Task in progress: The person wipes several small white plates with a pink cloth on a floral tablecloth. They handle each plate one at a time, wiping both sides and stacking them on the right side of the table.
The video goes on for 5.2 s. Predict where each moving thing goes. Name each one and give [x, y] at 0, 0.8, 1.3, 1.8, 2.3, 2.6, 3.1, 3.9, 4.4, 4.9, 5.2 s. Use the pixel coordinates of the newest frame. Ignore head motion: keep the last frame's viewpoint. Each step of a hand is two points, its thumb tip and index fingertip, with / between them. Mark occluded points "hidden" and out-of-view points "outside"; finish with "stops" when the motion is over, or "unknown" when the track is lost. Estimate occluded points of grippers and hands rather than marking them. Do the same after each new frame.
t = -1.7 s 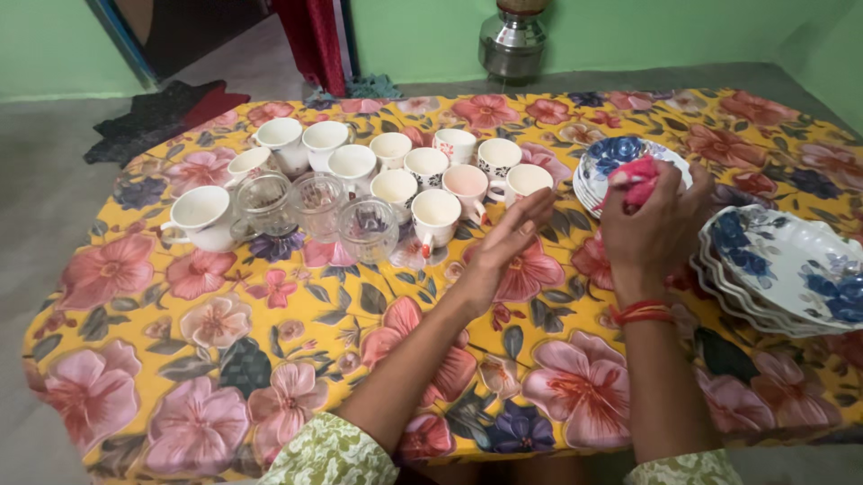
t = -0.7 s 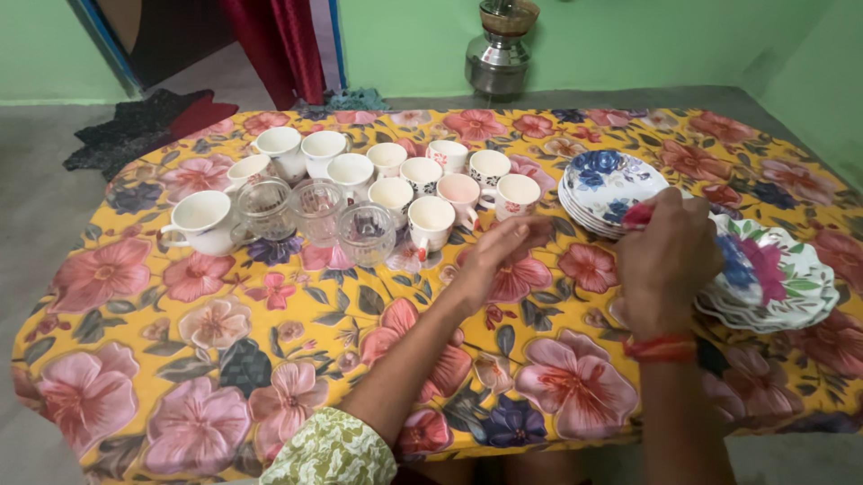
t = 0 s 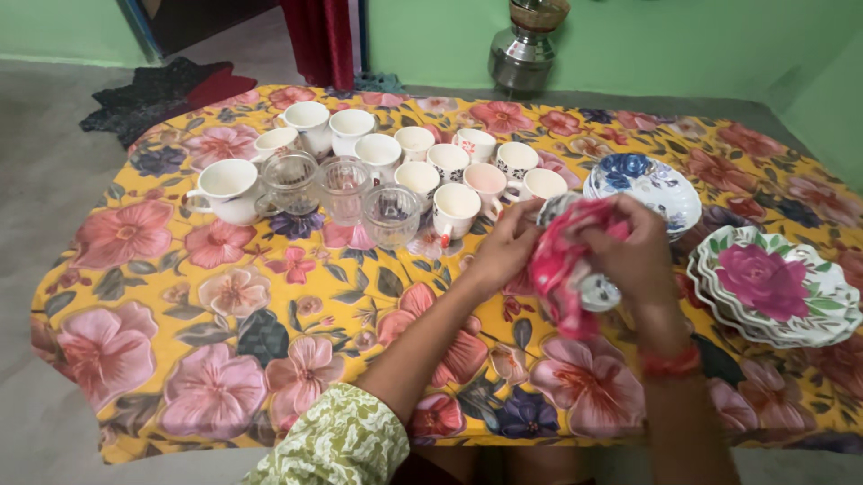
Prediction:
pink cloth with bear print: [566, 259] [532, 261] [525, 260] [526, 253] [526, 262] [532, 252] [536, 249] [536, 250] [536, 266] [536, 255] [534, 271]
scalloped white plate with blue flowers: [577, 253] [567, 264] [562, 264] [560, 264] [567, 266] [565, 265] [566, 266] [562, 268] [551, 278] stops
left hand: [538, 229]/[541, 206] [515, 235]/[520, 213] [513, 232]/[517, 211] [513, 223]/[520, 221] [511, 217]/[521, 222] [509, 214]/[522, 220] [510, 218]/[517, 231] [503, 210]/[514, 216] [510, 217]/[522, 247] [506, 226]/[515, 223] [501, 213]/[510, 218]
right hand: [578, 229]/[581, 216] [530, 223]/[530, 198] [525, 239]/[525, 207] [533, 225]/[538, 209] [524, 232]/[531, 224] [530, 230]/[544, 197] [538, 220]/[545, 203] [544, 220]/[549, 203] [526, 240]/[530, 212] [536, 235]/[537, 207] [524, 241]/[522, 213]

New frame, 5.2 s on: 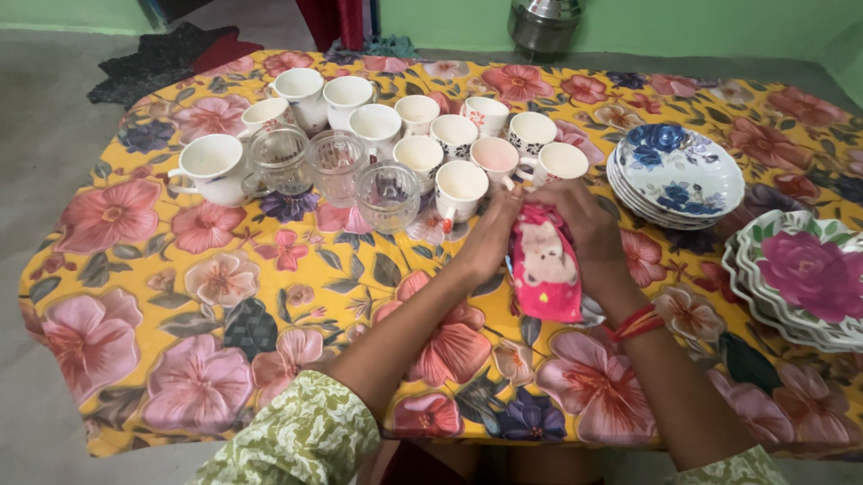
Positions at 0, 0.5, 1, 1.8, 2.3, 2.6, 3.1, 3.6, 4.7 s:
pink cloth with bear print: [545, 261] [547, 246] [550, 251] [550, 257] [554, 252] [545, 263] [552, 258] [557, 244] [559, 247]
left hand: [511, 194]/[522, 198] [512, 196]/[532, 195] [508, 192]/[523, 217] [513, 191]/[534, 213] [514, 197]/[531, 192] [510, 188]/[531, 212] [508, 192]/[526, 193] [511, 195]/[530, 195] [510, 204]/[535, 200]
right hand: [536, 227]/[534, 196] [543, 223]/[552, 189] [546, 211]/[548, 186] [541, 214]/[538, 190] [548, 212]/[548, 185] [537, 217]/[529, 194] [538, 213]/[540, 191] [558, 204]/[557, 182] [551, 205]/[555, 183]

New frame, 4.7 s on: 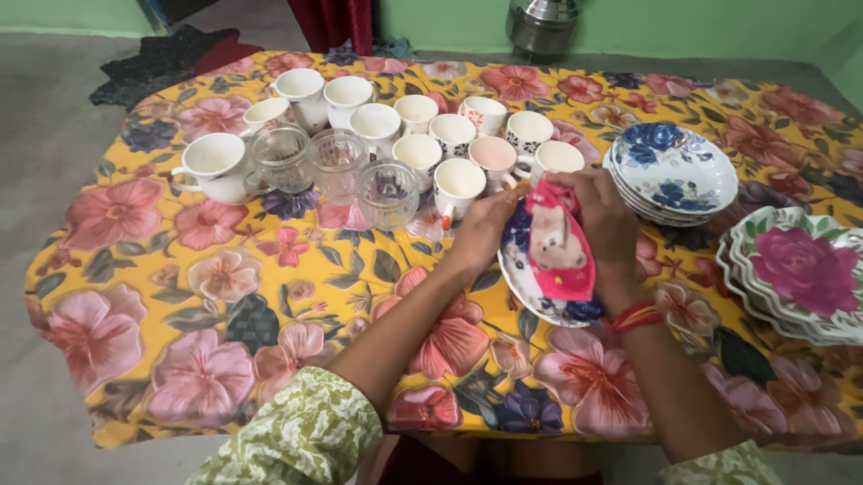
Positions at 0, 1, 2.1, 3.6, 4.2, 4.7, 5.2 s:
pink cloth with bear print: [557, 242] [548, 263] [550, 250] [541, 280] [567, 258] [545, 268] [606, 294]
left hand: [509, 201]/[534, 198] [507, 207]/[517, 201] [517, 207]/[526, 198] [513, 212]/[517, 192] [521, 210]/[519, 197] [513, 200]/[516, 209] [511, 204]/[515, 193]
right hand: [549, 202]/[553, 180] [535, 217]/[525, 199] [533, 217]/[544, 192] [558, 283]/[550, 266] [569, 224]/[557, 215] [549, 265]/[523, 245] [589, 282]/[590, 275]

